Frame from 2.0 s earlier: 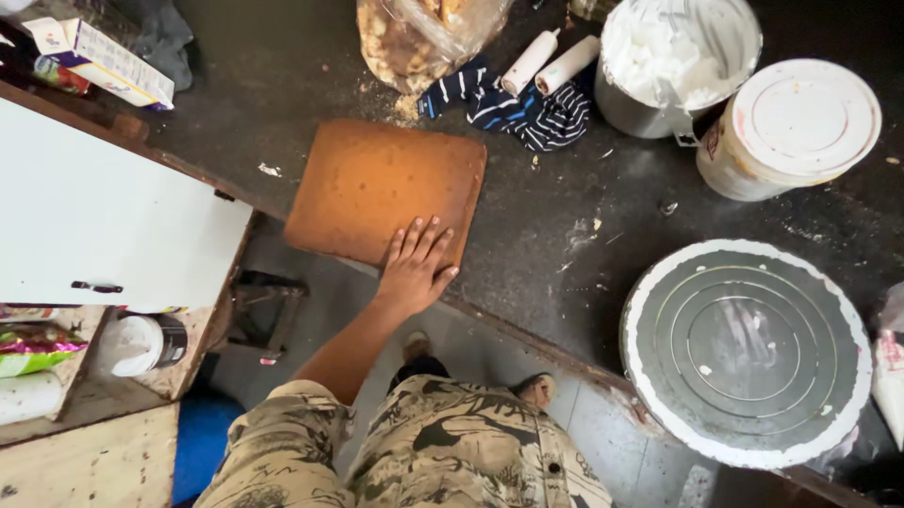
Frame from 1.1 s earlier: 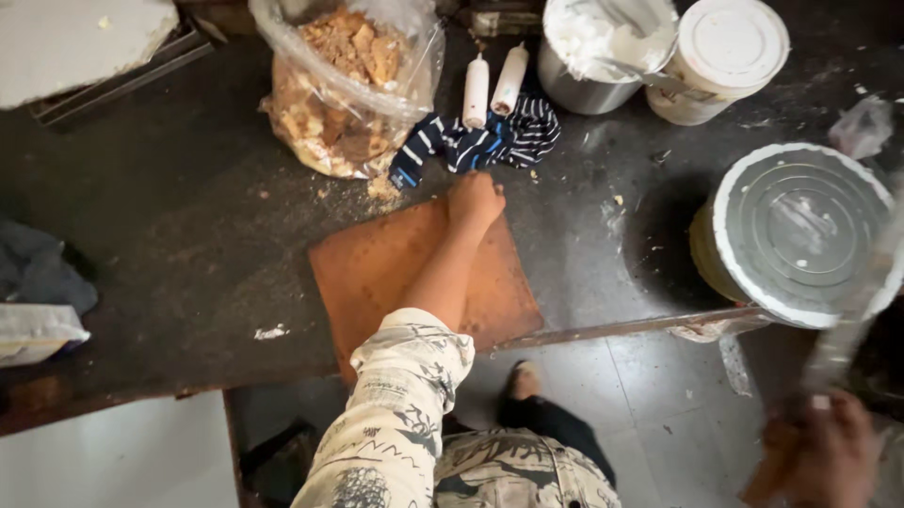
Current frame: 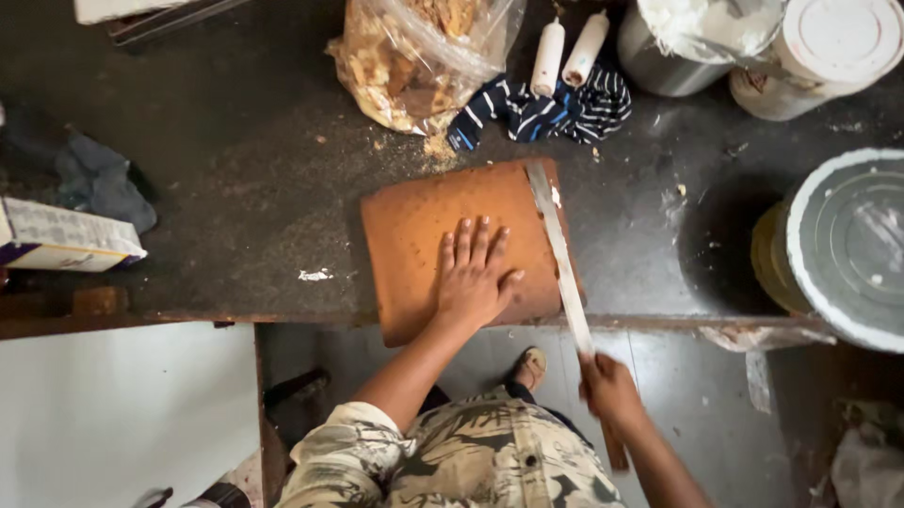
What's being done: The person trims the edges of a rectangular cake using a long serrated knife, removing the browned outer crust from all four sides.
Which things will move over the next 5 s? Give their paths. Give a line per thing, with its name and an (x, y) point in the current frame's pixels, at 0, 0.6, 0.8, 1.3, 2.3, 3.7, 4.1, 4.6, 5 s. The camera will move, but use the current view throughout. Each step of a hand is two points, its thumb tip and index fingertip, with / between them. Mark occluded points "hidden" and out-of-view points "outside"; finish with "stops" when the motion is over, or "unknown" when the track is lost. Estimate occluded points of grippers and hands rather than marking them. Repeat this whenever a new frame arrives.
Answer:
long serrated knife with wooden handle: (572, 303) (535, 316) (511, 301) (493, 312) (552, 394) (672, 232) stops
clear plastic bag of cake scraps: (421, 59) (421, 59) (421, 59) (421, 59) (421, 59) (421, 59) (422, 3) (431, 3) (425, 21)
thin slice of cake crust: hidden hidden hidden hidden hidden (493, 219) (522, 187) (433, 12) (433, 12)
left hand: (519, 275)/(503, 228) (515, 273)/(498, 227) (512, 272)/(495, 227) (481, 284)/(462, 236) (492, 286)/(457, 222) (455, 205)/(478, 187) (447, 43)/(420, 16) (423, 96)/(381, 60) (497, 108)/(501, 58)
right hand: (582, 355)/(582, 382) (544, 354)/(547, 379) (517, 330)/(523, 350) (510, 351)/(515, 371) (601, 437)/(619, 453) (478, 237)/(497, 196) (534, 166)/(538, 123) (498, 48)/(499, 42) (525, 297)/(521, 277)

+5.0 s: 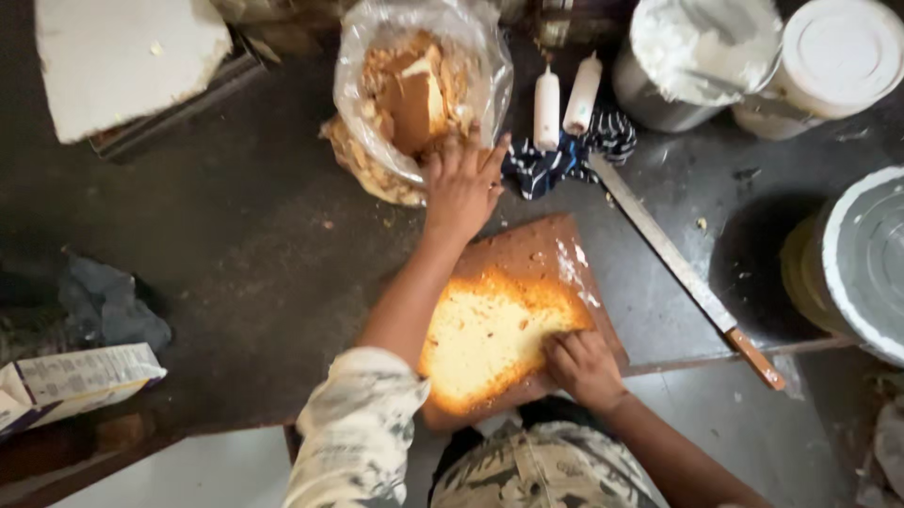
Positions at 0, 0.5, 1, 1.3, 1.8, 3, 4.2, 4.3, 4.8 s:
rectangular sponge cake: (501, 322) (501, 322) (502, 326) (504, 328) (518, 332) (515, 336) (522, 347) (522, 350) (515, 347)
long serrated knife with wooden handle: (684, 271) (684, 271) (668, 268) (666, 299) (650, 338) (623, 379) (548, 404) (556, 427) (516, 415)
left hand: (497, 180)/(496, 133) (378, 93)/(381, 88) (507, 336)/(476, 291) (557, 342)/(532, 291) (586, 327)/(562, 277) (582, 325)/(559, 275) (545, 370)/(517, 318) (540, 383)/(507, 331) (508, 395)/(477, 346)
right hand: (551, 361)/(545, 343) (482, 63)/(469, 61) (686, 325)/(693, 287) (684, 350)/(682, 336) (651, 372)/(649, 373) (619, 397)/(622, 413) (551, 410)/(559, 428) (562, 432)/(565, 449) (524, 416)/(533, 433)

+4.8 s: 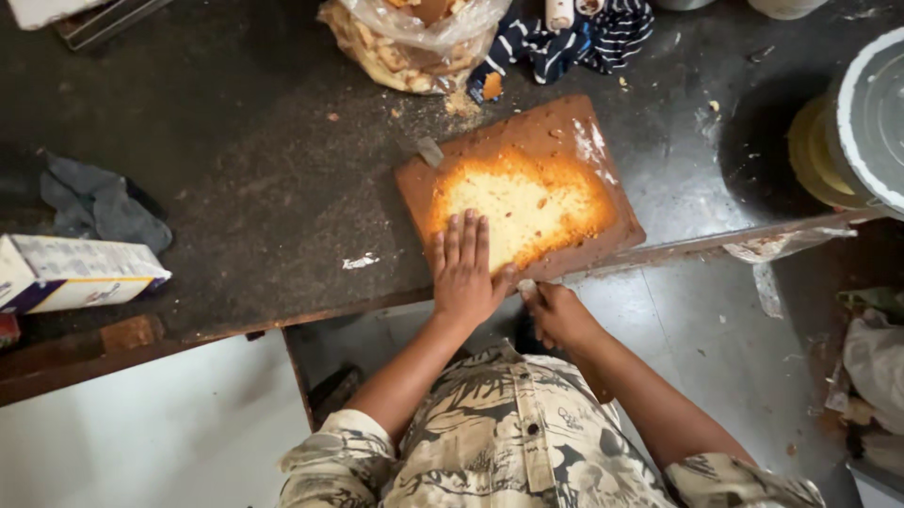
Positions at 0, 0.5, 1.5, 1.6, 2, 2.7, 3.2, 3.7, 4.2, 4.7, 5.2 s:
rectangular sponge cake: (518, 198) (516, 205) (505, 210) (505, 214) (504, 203) (505, 185) stops
long serrated knife with wooden handle: (520, 278) (517, 307) (626, 218) (606, 225) (647, 164) (648, 123) stops
wide slice of cake with browned rim: hidden hidden hidden hidden (499, 208) (488, 198) (512, 225) (514, 225) (489, 196) (497, 199) (460, 68)
left hand: (511, 266)/(480, 219) (513, 267)/(481, 219) (472, 243)/(419, 213) (471, 225)/(414, 194) (445, 196)/(392, 164) (436, 194)/(414, 171) (490, 269)/(493, 230) (477, 239)/(457, 223) (464, 173)/(459, 181) (476, 192)/(458, 174) (433, 49)/(416, 21)
right hand: (527, 296)/(535, 314) (525, 328)/(527, 339) (637, 247)/(643, 243) (637, 249)/(640, 245) (669, 193)/(675, 187) (498, 150)/(477, 128) (567, 226)/(544, 218) (564, 189)/(558, 167) (498, 164)/(498, 131) (514, 186)/(518, 167) (489, 49)/(487, 31)

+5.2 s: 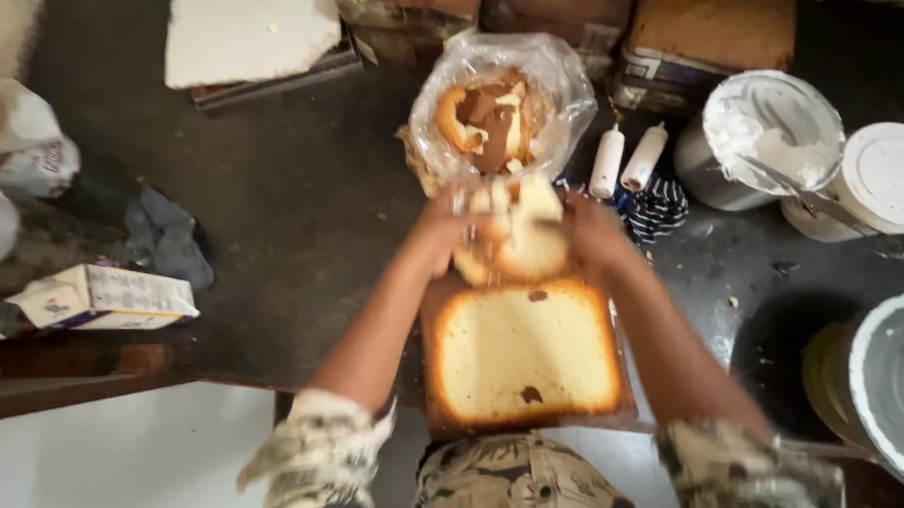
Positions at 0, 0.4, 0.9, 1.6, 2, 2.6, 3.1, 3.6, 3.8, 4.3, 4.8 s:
rectangular sponge cake: (525, 353) (525, 353) (525, 353) (525, 353) (525, 353) (525, 353) (525, 353) (538, 345) (526, 327) (528, 331) (541, 353)
clear plastic bag of cake scraps: (497, 116) (487, 107) (450, 45) (229, 184) (289, 241) stops
wide slice of cake with browned rim: (511, 230) (484, 100) (468, 62) (283, 212) stops
left hand: (492, 216)/(484, 186) (431, 107)/(368, 85) outside (269, 341)/(216, 343) (518, 405)/(514, 379) (509, 430)/(536, 425) (438, 387)/(444, 396) (481, 323)/(442, 274) (467, 321)/(425, 281) (452, 295)/(451, 282) (404, 409)/(415, 363)
right hand: (541, 226)/(543, 206) (562, 106)/(600, 94) outside (539, 195)/(543, 180) (530, 410)/(555, 360) (540, 400)/(531, 373) (531, 437)/(529, 436) (643, 327)/(664, 321) (622, 338)/(638, 329) (608, 294)/(605, 285) (679, 399)/(667, 356)

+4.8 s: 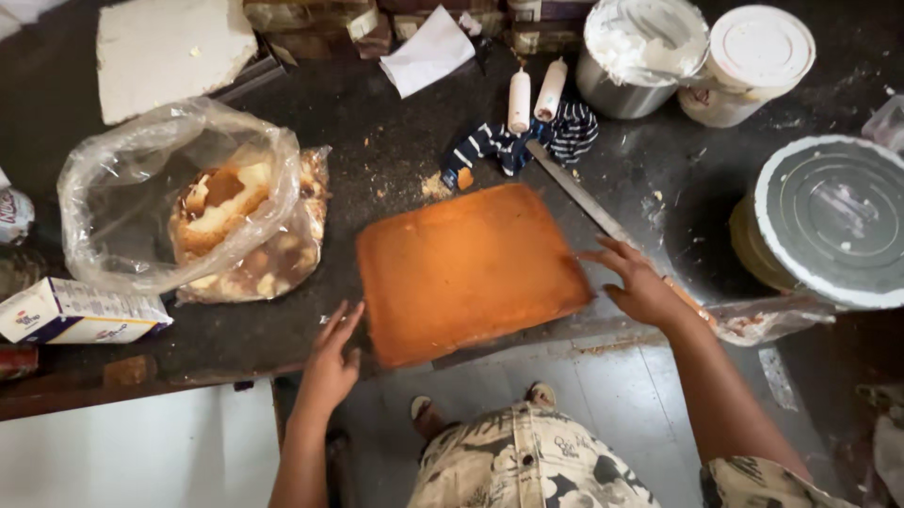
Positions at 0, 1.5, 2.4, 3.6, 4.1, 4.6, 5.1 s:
rectangular sponge cake: (473, 274) (457, 285) (398, 293) (485, 271) (475, 277) (458, 279) (458, 279)
long serrated knife with wooden handle: (614, 230) (559, 310) (519, 318) (475, 348) (541, 355) (603, 316) (606, 309)
thin orange-brown crust sheet: hidden hidden hidden hidden (447, 290) (461, 277) (492, 269)
left hand: (360, 349)/(358, 303) (519, 304)/(506, 259) (350, 488)/(309, 386) (455, 343)/(436, 303) (430, 321)/(397, 290) (472, 301)/(467, 274) (520, 284)/(473, 264)
right hand: (607, 289)/(585, 252) (575, 356)/(578, 384) (538, 362)/(546, 390) (502, 382)/(514, 393) (581, 415)/(589, 443) (627, 379)/(628, 405) (637, 361)/(644, 380)

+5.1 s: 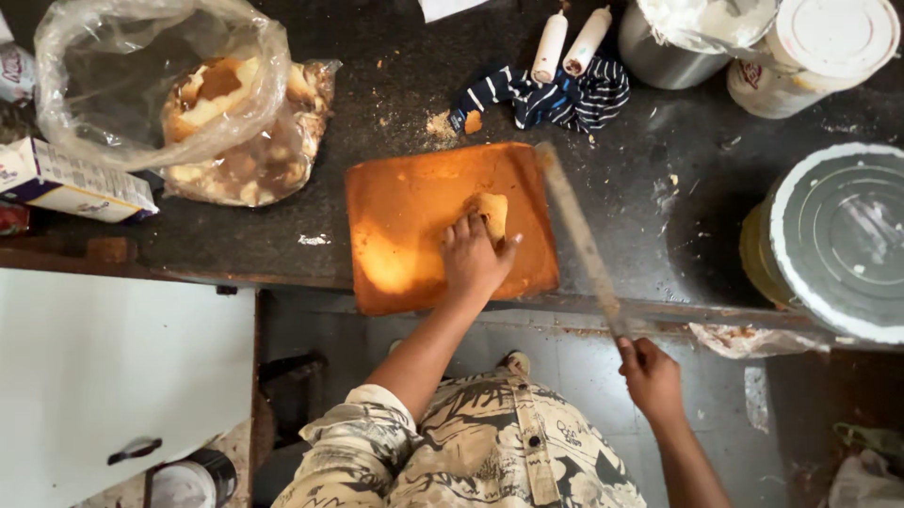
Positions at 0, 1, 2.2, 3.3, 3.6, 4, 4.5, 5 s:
rectangular sponge cake: (451, 227) (451, 227) (470, 224) (471, 233) (468, 231) (479, 228) (482, 226) (473, 229)
long serrated knife with wooden handle: (600, 282) (393, 129) (553, 295) (502, 300) (478, 285) (476, 286) (458, 278) (514, 283)
thin orange-brown crust sheet: (489, 219) (290, 69) (198, 91) stops
left hand: (515, 239)/(470, 211) (290, 82)/(252, 59) (489, 240)/(478, 195) (476, 243)/(455, 199) (451, 244)/(431, 203) (442, 241)/(415, 199) (442, 237)/(414, 197) (414, 206)/(380, 175)
right hand: (621, 339)/(623, 359) (453, 184)/(475, 193) (556, 338)/(554, 367) (515, 338)/(520, 365) (494, 322)/(506, 347) (491, 323)/(503, 346) (476, 311)/(485, 320) (542, 342)/(553, 352)

